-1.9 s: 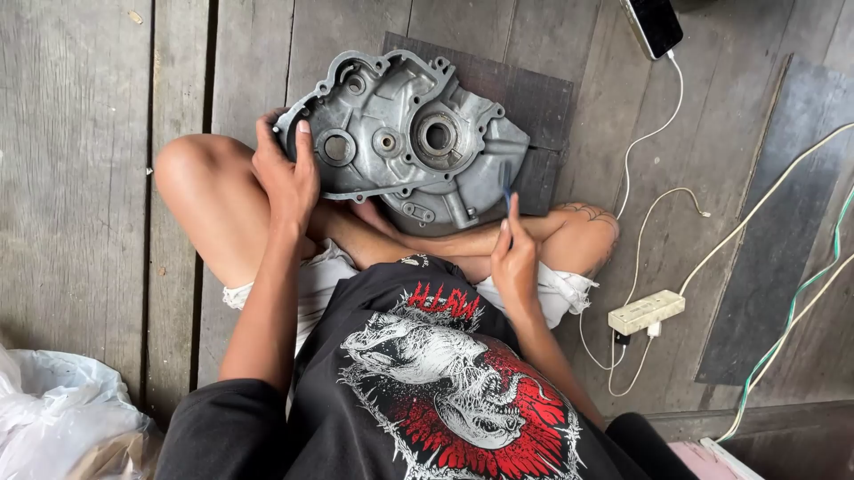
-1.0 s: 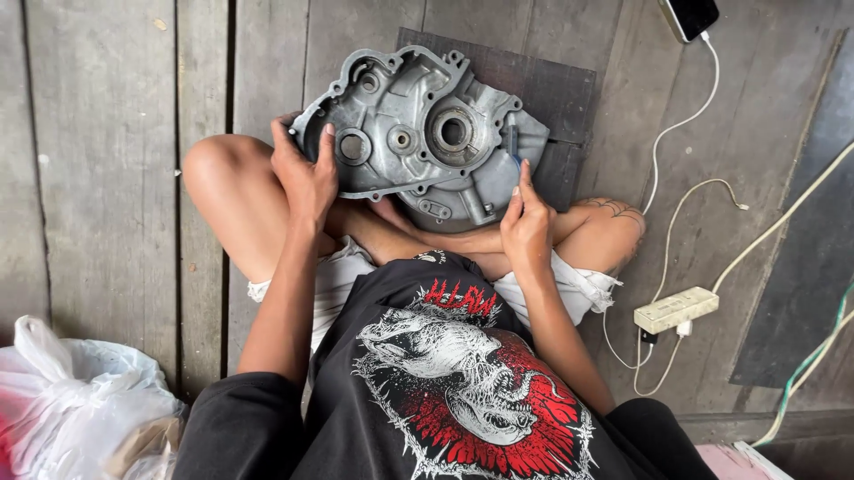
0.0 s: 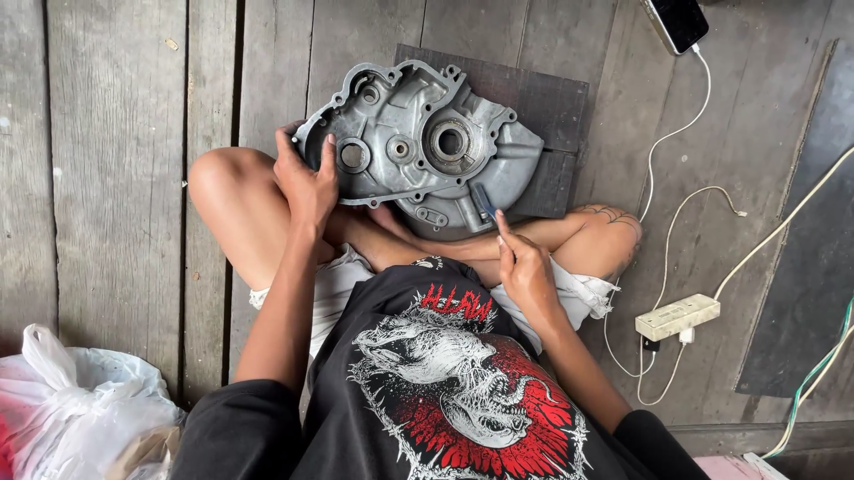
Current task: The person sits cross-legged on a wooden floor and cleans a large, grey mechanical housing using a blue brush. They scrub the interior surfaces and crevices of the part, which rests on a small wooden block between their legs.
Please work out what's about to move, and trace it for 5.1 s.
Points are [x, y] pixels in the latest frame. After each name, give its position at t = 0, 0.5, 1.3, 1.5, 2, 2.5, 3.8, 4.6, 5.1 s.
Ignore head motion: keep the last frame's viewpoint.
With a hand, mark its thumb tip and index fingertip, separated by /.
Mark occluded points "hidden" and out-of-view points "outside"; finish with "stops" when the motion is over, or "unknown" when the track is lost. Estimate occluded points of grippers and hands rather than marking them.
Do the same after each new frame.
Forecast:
grey metal engine housing: [418, 148] [418, 150] [417, 151] [418, 148] [418, 148] [418, 149] [417, 133] stops
blue brush: [494, 220] [527, 185] [535, 189] [509, 215] [516, 209] [533, 191] [515, 207] [525, 131] [530, 129]
right hand: [504, 244]/[496, 214] [537, 210]/[529, 183] [543, 195]/[546, 213] [518, 220]/[521, 239] [523, 215]/[524, 234] [539, 197]/[538, 216] [527, 197]/[507, 211] [529, 125]/[533, 143] [545, 124]/[543, 139]

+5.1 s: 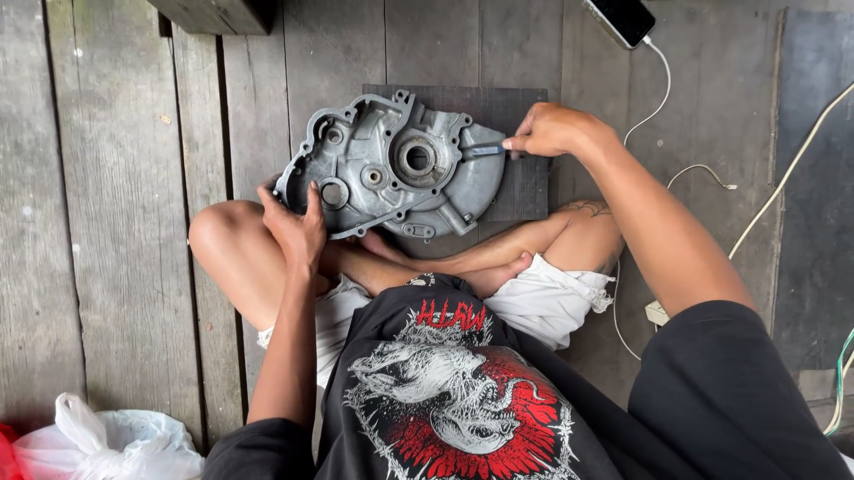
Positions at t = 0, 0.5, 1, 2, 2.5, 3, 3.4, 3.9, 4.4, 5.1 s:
grey metal engine housing: [391, 168] [393, 181] [403, 184] [402, 173] [396, 169] [398, 169] [399, 173] [405, 171] [400, 172] [398, 158]
blue brush: [500, 148] [495, 198] [495, 196] [483, 193] [508, 169] [505, 149] [496, 150] [505, 194] [489, 190] [483, 196]
right hand: [512, 141]/[515, 155] [505, 198]/[505, 220] [497, 204]/[487, 187] [486, 214]/[480, 191] [510, 182]/[507, 157] [514, 173]/[502, 147] [506, 175]/[497, 147] [515, 225]/[508, 198] [496, 224]/[483, 194] [493, 230]/[483, 198]

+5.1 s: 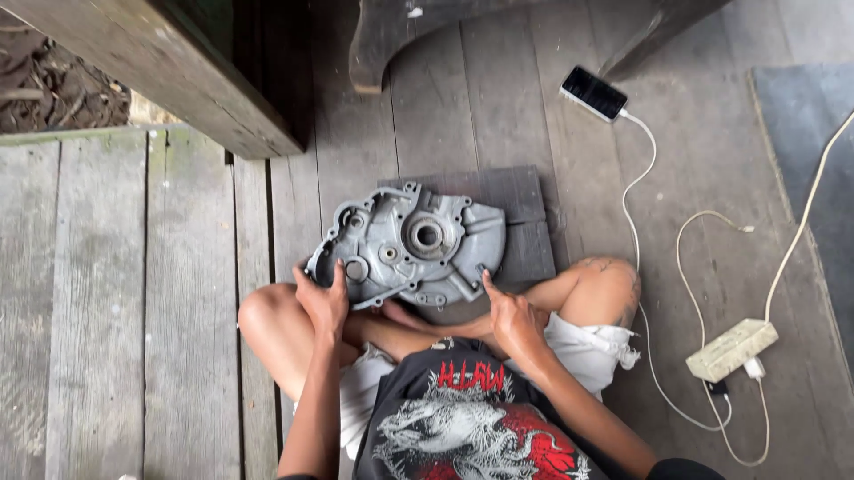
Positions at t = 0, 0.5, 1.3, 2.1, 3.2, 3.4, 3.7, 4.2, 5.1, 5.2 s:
grey metal engine housing: [406, 248] [409, 260] stops
blue brush: [484, 275] [478, 278] [475, 255] [463, 242] [469, 239] [470, 240] [469, 239] [469, 239] [498, 249] [502, 260]
left hand: [341, 262]/[315, 260] [344, 267]/[320, 266] [340, 270]/[315, 267] [343, 272]/[315, 268] [346, 272]/[319, 269] [347, 272]/[319, 269] [346, 274]/[319, 270] [347, 273]/[319, 270] [349, 276]/[320, 263] [364, 271]/[347, 260]
right hand: [498, 305]/[486, 276] [490, 305]/[478, 278] [487, 282]/[473, 256] [475, 265]/[461, 247] [479, 256]/[464, 243] [482, 260]/[467, 247] [483, 259]/[466, 248] [483, 257]/[468, 246] [496, 252]/[488, 230] [503, 264]/[497, 241]

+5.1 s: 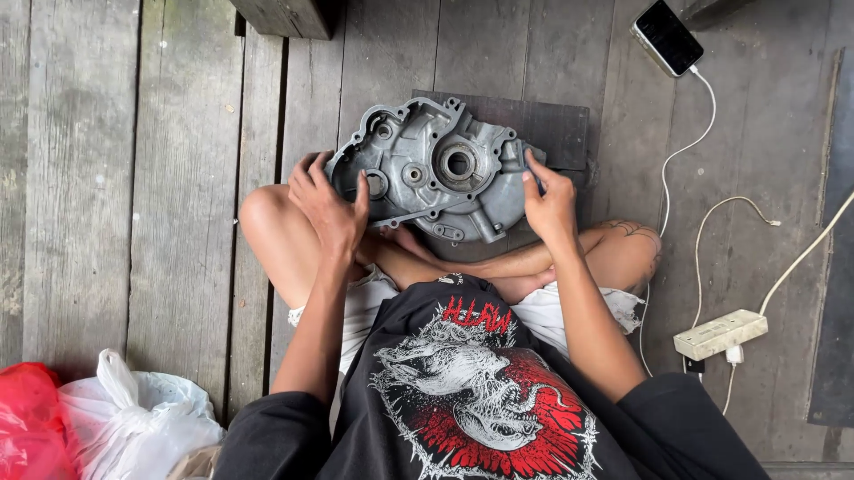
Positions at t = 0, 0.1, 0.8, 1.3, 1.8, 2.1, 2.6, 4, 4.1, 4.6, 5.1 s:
grey metal engine housing: [434, 173] [434, 171] [445, 168] [445, 168] [445, 168] [445, 173] [453, 167] [458, 169] stops
blue brush: [532, 173] [531, 186] [536, 202] [543, 197] [546, 183] [538, 162] [514, 140] [550, 104] [560, 97] [561, 87] [556, 107]
left hand: [363, 173]/[332, 152] [381, 170]/[365, 154] [505, 145]/[489, 132] [496, 127]/[501, 124] [388, 151]/[380, 147] [353, 171]/[352, 167] [371, 160]/[349, 148] [365, 146]/[351, 178] stops
right hand: [529, 176]/[526, 149] [532, 190]/[531, 163] [534, 208]/[537, 184] [540, 206]/[543, 179] [546, 193]/[545, 169] [539, 170]/[534, 145] [515, 165]/[510, 140] [530, 127]/[541, 116] [541, 114]/[556, 105] [540, 107]/[553, 97] [532, 124]/[547, 117]

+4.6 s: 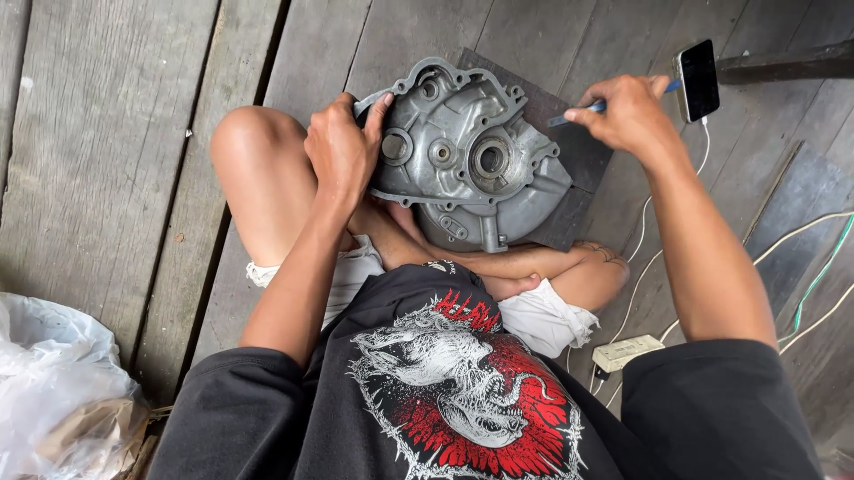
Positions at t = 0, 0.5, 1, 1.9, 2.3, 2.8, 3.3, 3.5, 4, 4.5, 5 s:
blue brush: [599, 105] [585, 124] [598, 111] [566, 107] [582, 121] [586, 122] [586, 121] [586, 122] [620, 117] [583, 123] [573, 129]
right hand: [571, 118]/[586, 112] [555, 132]/[570, 130] [570, 120]/[587, 113] [536, 127]/[550, 119] [557, 131]/[568, 128] [563, 133]/[570, 130] [566, 129]/[573, 127] [566, 131]/[573, 128] [594, 123]/[600, 119] [557, 133]/[566, 130] [549, 137]/[556, 134]

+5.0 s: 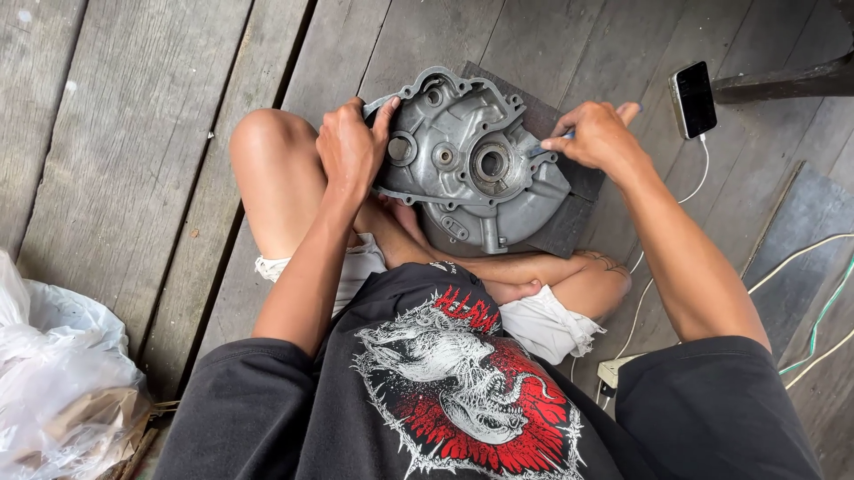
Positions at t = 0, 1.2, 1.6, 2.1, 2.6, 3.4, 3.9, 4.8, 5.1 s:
blue brush: [571, 136] [574, 130] [597, 119] [568, 136] [571, 132] [565, 136] [569, 136] [579, 127] [573, 131]
right hand: [548, 143]/[555, 141] [554, 139]/[560, 138] [579, 124]/[587, 121] [547, 144]/[552, 142] [553, 138]/[558, 136] [547, 141]/[552, 140] [542, 143]/[549, 142] [551, 135]/[562, 136] [544, 138]/[557, 136]

